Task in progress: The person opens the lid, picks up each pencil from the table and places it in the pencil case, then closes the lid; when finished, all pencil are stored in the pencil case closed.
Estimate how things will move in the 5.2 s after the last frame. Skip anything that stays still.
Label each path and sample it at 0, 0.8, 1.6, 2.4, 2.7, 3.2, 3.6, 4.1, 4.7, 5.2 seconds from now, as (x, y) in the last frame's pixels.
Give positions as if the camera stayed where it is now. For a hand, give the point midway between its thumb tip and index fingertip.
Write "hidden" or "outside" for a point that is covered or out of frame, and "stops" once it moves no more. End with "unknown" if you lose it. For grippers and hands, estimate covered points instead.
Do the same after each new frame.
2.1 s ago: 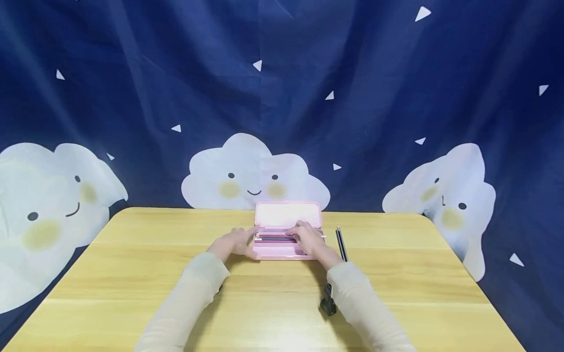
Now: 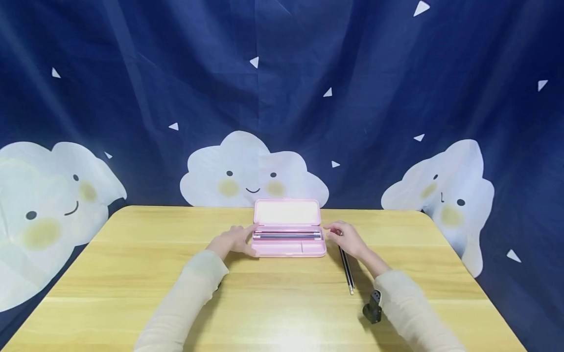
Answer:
dark pencil: (346, 258) (346, 258) (351, 254) (352, 246) (345, 240) (324, 234) (310, 233) (290, 228) stops
right hand: (325, 233) (342, 242) (349, 248) (349, 245) (341, 239) (319, 235) (305, 233) (291, 231) stops

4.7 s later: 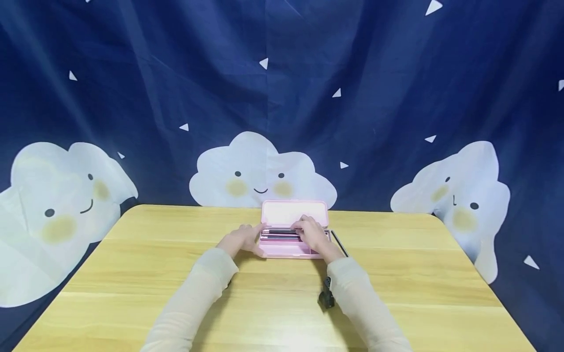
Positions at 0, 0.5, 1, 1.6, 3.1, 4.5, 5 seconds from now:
dark pencil: (342, 246) (342, 246) (342, 246) (342, 246) (354, 261) (294, 235) (294, 233)
right hand: (292, 231) (296, 231) (306, 229) (325, 229) (347, 255) (289, 238) (289, 238)

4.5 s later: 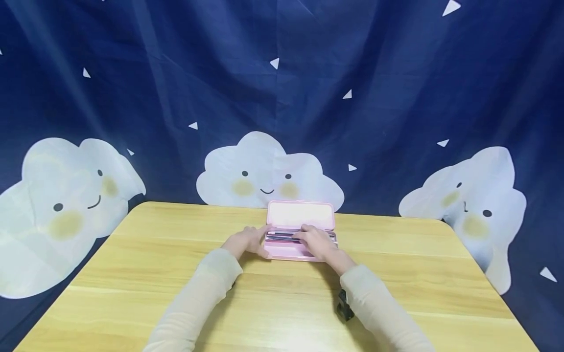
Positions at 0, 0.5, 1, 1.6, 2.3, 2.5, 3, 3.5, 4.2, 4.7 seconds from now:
right hand: (295, 240) (294, 240) (294, 236) (298, 235) (330, 218) (333, 218) (337, 215) (338, 208) (336, 228) (334, 242)

